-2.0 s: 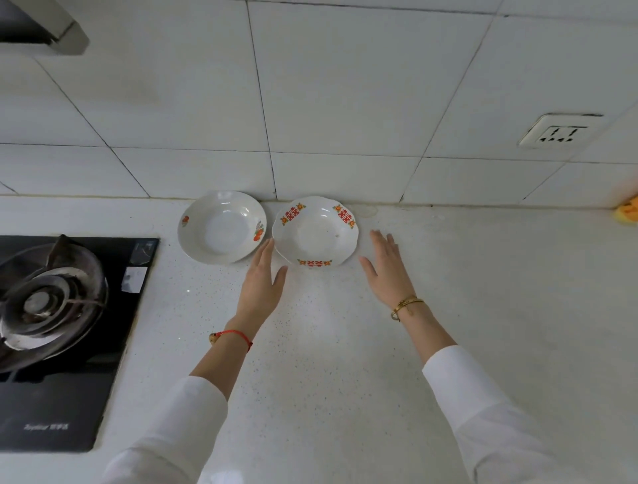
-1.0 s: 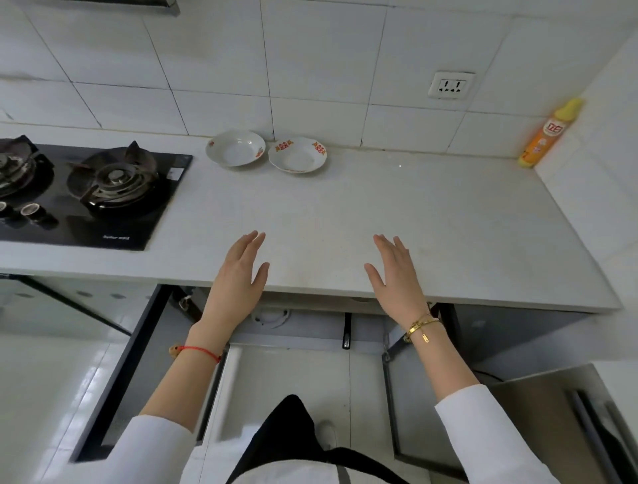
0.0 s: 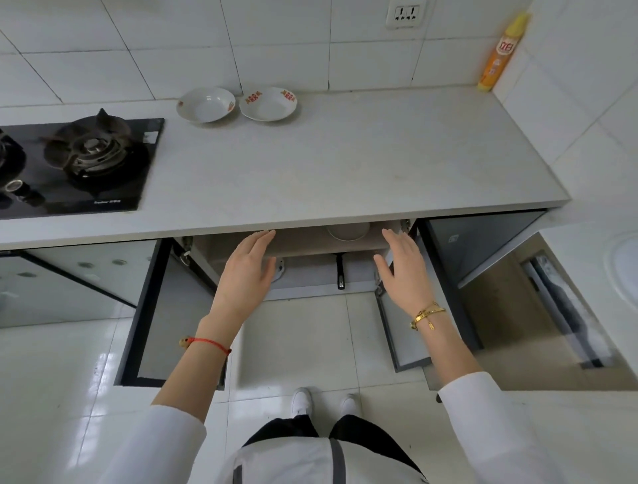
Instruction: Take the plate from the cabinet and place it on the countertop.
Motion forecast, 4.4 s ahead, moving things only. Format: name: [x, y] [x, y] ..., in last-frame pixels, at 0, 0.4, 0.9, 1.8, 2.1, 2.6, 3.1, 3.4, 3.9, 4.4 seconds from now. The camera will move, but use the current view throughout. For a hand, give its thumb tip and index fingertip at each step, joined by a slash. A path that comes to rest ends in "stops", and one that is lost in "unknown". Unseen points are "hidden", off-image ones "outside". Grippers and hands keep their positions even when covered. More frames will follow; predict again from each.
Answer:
white plate with pink flowers: [348, 231] [348, 231] [348, 231] [348, 231] [348, 231] [347, 226] [347, 232] [344, 247] [339, 269] [328, 266]
left hand: [270, 258]/[270, 231] [313, 267]/[312, 243] [329, 255]/[326, 240] [327, 242]/[322, 232] [329, 234]/[321, 225] [328, 230]/[323, 226] [329, 240]/[328, 235] [326, 255]/[323, 246] [317, 279]/[322, 272] [308, 278]/[307, 266]
right hand: [378, 255]/[386, 231] [402, 260]/[406, 239] [378, 248]/[382, 234] [366, 239]/[371, 229] [364, 229]/[369, 221] [362, 227]/[365, 222] [363, 234]/[364, 228] [360, 250]/[361, 241] [356, 269]/[357, 258] [347, 267]/[347, 254]

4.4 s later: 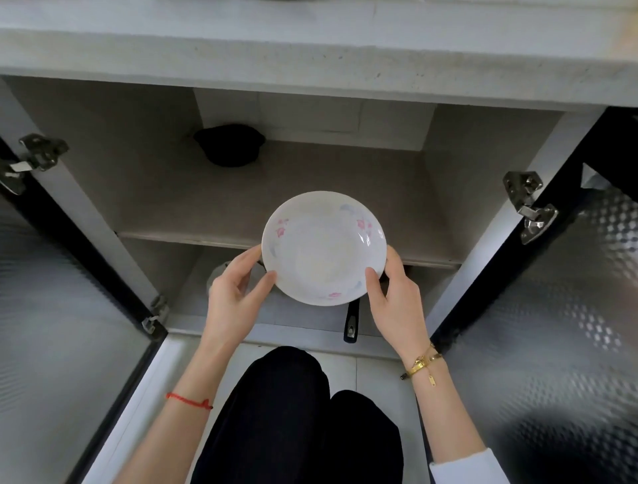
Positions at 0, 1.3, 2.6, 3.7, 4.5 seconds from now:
white plate with pink flowers: [324, 248] hidden outside outside outside

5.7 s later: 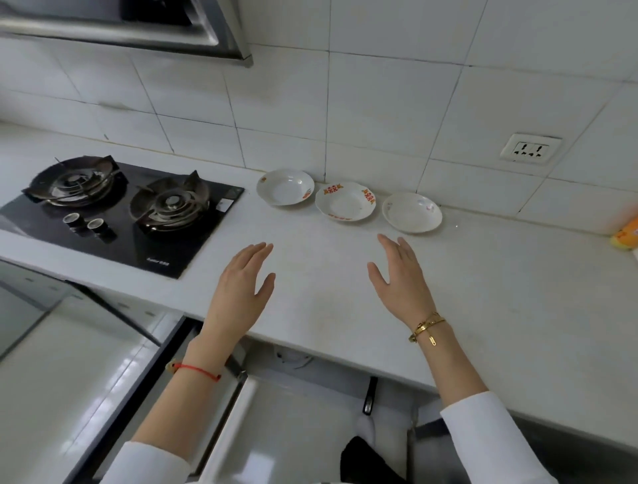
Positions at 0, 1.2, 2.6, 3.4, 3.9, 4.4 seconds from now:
scalloped white plate with blue flowers: [292, 355] [292, 355] [292, 355] [291, 347] [291, 351] [278, 364]
left hand: [271, 274]/[270, 245] [173, 453]/[181, 413] [265, 367]/[265, 357] [275, 354]/[271, 345] [276, 359]/[275, 352] [260, 376]/[258, 362]
right hand: [372, 262]/[383, 236] [306, 446]/[317, 403] [309, 366]/[314, 357] [305, 353]/[308, 345] [305, 358]/[309, 351] [295, 372]/[296, 361]

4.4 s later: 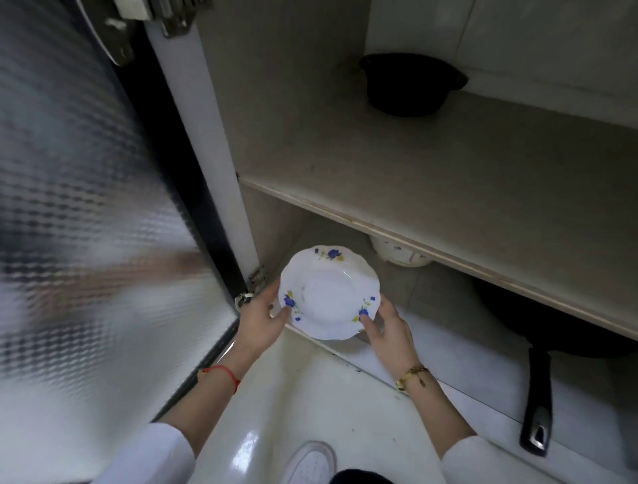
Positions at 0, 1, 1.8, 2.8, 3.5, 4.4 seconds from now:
scalloped white plate with blue flowers: [329, 292] [298, 260] [321, 157] hidden hidden hidden
left hand: [287, 308]/[286, 277] [218, 302]/[209, 237] [223, 211]/[206, 130] unknown
right hand: [365, 316]/[369, 293] [373, 295]/[379, 246] [407, 218]/[416, 161] unknown

